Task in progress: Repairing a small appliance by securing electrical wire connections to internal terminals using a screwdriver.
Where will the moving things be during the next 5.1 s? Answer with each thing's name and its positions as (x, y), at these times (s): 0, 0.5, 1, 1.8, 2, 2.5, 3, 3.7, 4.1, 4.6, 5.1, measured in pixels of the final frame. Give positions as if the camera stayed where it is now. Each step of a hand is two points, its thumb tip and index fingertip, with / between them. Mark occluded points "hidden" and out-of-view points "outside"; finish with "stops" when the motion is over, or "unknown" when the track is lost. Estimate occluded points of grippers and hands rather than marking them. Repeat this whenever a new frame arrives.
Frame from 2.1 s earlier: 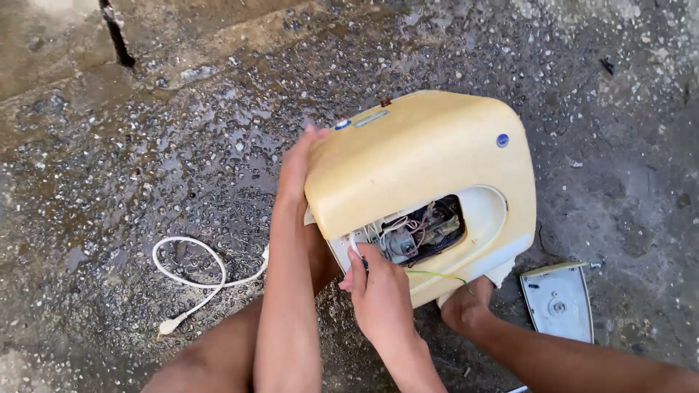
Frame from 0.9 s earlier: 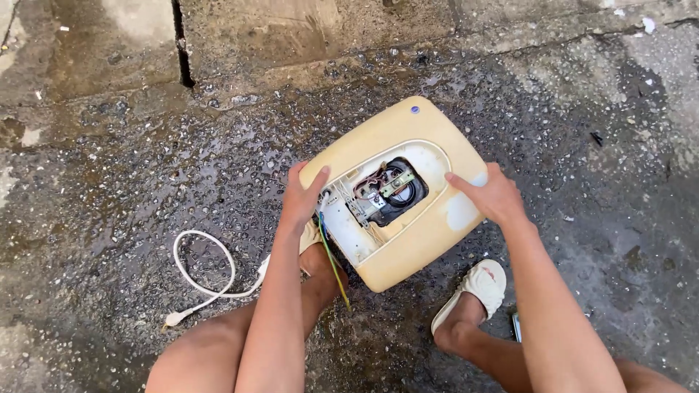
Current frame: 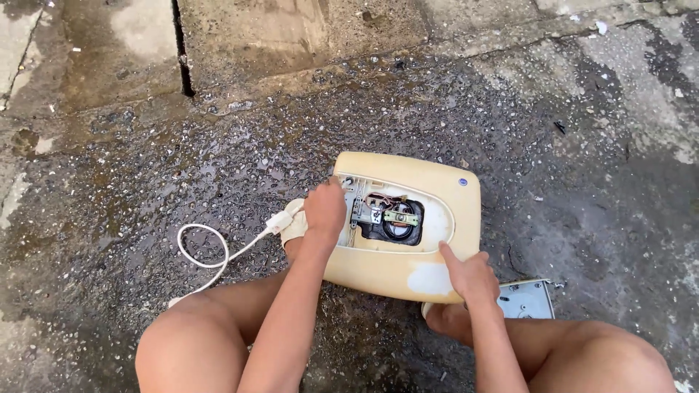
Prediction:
cream plastic water heater: (402, 226) (399, 225) (405, 224) (374, 215) (368, 215) (354, 217) (364, 218) (402, 218) stops
black and orange handled screwdriver: hidden hidden hidden hidden (540, 358) (533, 356) (510, 283) (605, 147) (420, 165) (441, 128) (417, 142)
white power cord with plug: (257, 239) (263, 234) (267, 235) (252, 256) (287, 243) (270, 257) (280, 260) (252, 245) (252, 245) (252, 245) (262, 231)
small black cable clamp: hidden hidden hidden hidden hidden hidden hidden (524, 148) (352, 130) (340, 175) (344, 193)
left hand: (344, 190)/(333, 190) (334, 203)/(342, 210) (343, 202)/(339, 207) (324, 196)/(320, 203) (318, 197)/(313, 203) (303, 200)/(299, 214) (315, 203)/(306, 214) (461, 178)/(467, 126) (357, 139)/(352, 139) (336, 181)/(335, 175) (344, 199)/(341, 197)
right hand: (440, 243)/(474, 264) (442, 240)/(475, 260) (445, 239)/(479, 258) (611, 359)/(606, 353) (531, 352)/(530, 349) (521, 355)/(533, 361) (500, 288)/(502, 288) (535, 153)/(534, 151) (396, 186)/(402, 163) (440, 159)/(441, 126) (426, 169)/(425, 144)

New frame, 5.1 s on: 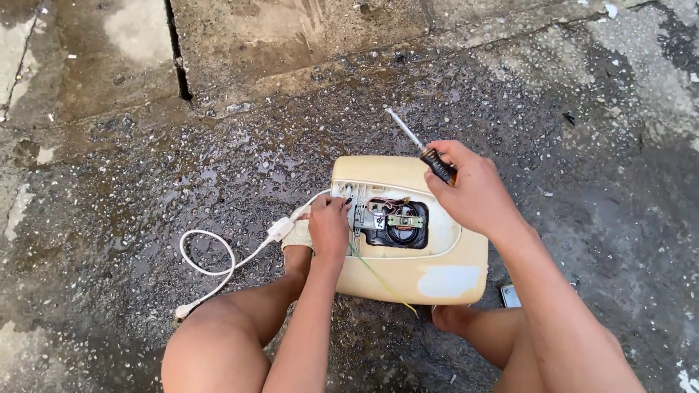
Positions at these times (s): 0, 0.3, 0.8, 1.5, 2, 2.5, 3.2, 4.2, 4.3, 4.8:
black and orange handled screwdriver: (425, 152) (373, 184) (344, 193) (346, 189) (346, 188) (345, 187) (341, 187) (365, 183) (366, 182) (346, 186)
white power cord with plug: (265, 242) (264, 241) (253, 241) (238, 241) (235, 242) (232, 244) (229, 243) (241, 245) stops
right hand: (434, 179)/(432, 153) (379, 201)/(381, 195) (358, 200)/(357, 197) (352, 194)/(349, 185) (355, 194)/(348, 186) (354, 194)/(351, 186) (357, 196)/(353, 189) (379, 184)/(375, 178) (380, 184)/(377, 178) (353, 177)/(358, 173)

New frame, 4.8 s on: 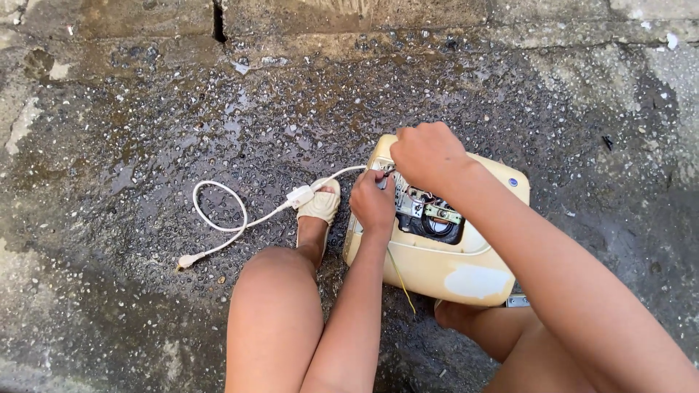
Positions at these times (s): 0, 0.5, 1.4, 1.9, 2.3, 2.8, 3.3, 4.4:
right hand: (405, 160)/(409, 157) (393, 142)/(404, 128) (395, 161)/(414, 131) (403, 161)/(425, 134) (400, 150)/(406, 131) (400, 157)/(402, 135) (403, 157)/(412, 139) (394, 148)/(422, 145)

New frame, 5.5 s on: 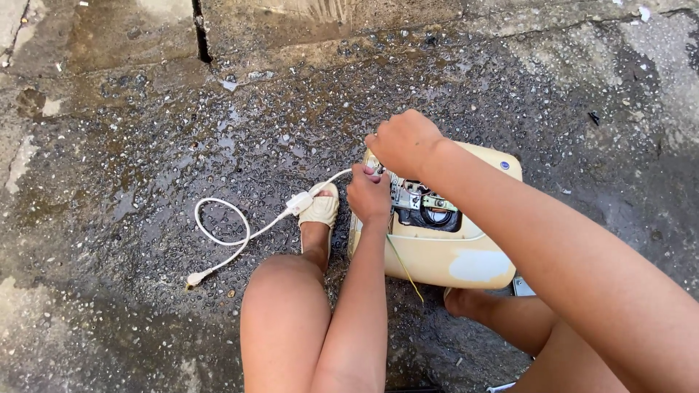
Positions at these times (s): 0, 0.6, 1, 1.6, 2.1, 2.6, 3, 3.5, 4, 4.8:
black and orange handled screwdriver: hidden hidden hidden hidden hidden (388, 160) (535, 173) (565, 332) (518, 274) (581, 285)
white power cord with plug: (281, 216) (281, 217) (283, 216) (282, 217) (283, 217) (282, 217) (293, 217) (315, 220) (289, 210) (308, 225)
left hand: (384, 176)/(372, 175) (385, 177)/(373, 176) (381, 177)/(374, 177) (383, 178)/(373, 178) (382, 179)/(374, 178) (383, 178)/(372, 178) (382, 190)/(375, 177) (376, 199)/(378, 174) (360, 212)/(363, 189) (369, 203)/(361, 177)
right hand: (386, 153)/(384, 140) (388, 162)/(402, 149) (382, 168)/(397, 142) (388, 155)/(393, 156) (391, 152)/(392, 155) (386, 142)/(392, 154) (561, 182)/(545, 197) (554, 319)/(550, 327) (509, 274)/(514, 271) (559, 271)/(565, 271)

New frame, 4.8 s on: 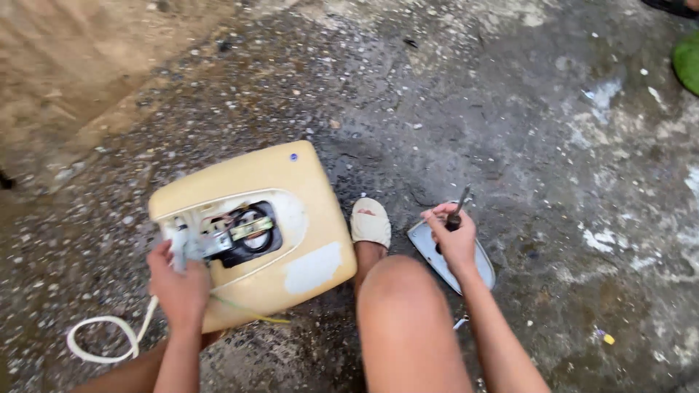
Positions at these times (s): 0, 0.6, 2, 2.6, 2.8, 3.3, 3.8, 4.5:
black and orange handled screwdriver: (454, 219) (156, 202) (139, 227) (144, 230) (150, 242) (113, 221) (101, 222) (145, 208)
white power cord with plug: (147, 317) outside stops
small metal screw: hidden (151, 222) (41, 196) (91, 226) (89, 245) (143, 256) hidden hidden
left hand: (190, 264)/(167, 243) (150, 228)/(171, 216) (31, 199)/(76, 200) (72, 227)/(89, 225) (74, 245)/(87, 238) (143, 267)/(139, 243) (207, 222)/(202, 225) (163, 234)/(134, 195)
right hand: (430, 217)/(436, 213) (148, 235)/(145, 228) (154, 243)/(140, 219) (152, 237)/(136, 211) (160, 251)/(141, 220) (118, 201)/(97, 167) (103, 227)/(61, 207) (130, 224)/(160, 190)

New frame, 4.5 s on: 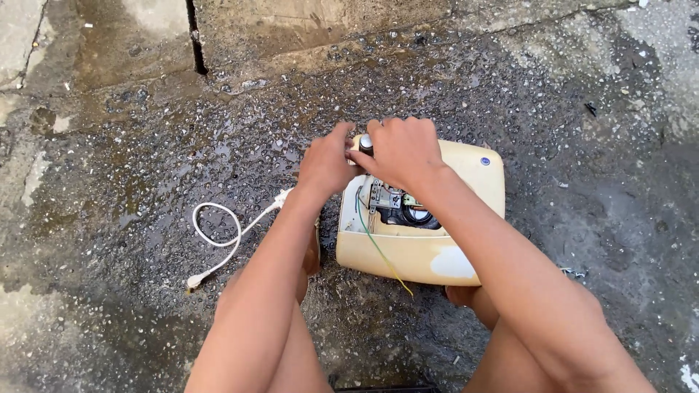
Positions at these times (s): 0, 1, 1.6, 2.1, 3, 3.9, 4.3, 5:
black and orange handled screwdriver: (367, 145) (366, 147) (372, 156) (368, 160) (381, 159) (478, 186) (493, 191) (536, 218)
left hand: (362, 171)/(351, 130) (362, 180)/(351, 182) (363, 173)/(359, 178) (361, 179)/(359, 179) (368, 185)/(364, 181) (362, 189)/(359, 182) (362, 187)/(355, 186) (353, 179)/(352, 184)
right hand: (354, 152)/(381, 136) (367, 150)/(377, 134) (373, 135)/(402, 137) (372, 166)/(369, 143) (387, 164)/(391, 139) (493, 192)/(503, 180) (511, 199)/(518, 186) (552, 228)/(556, 216)

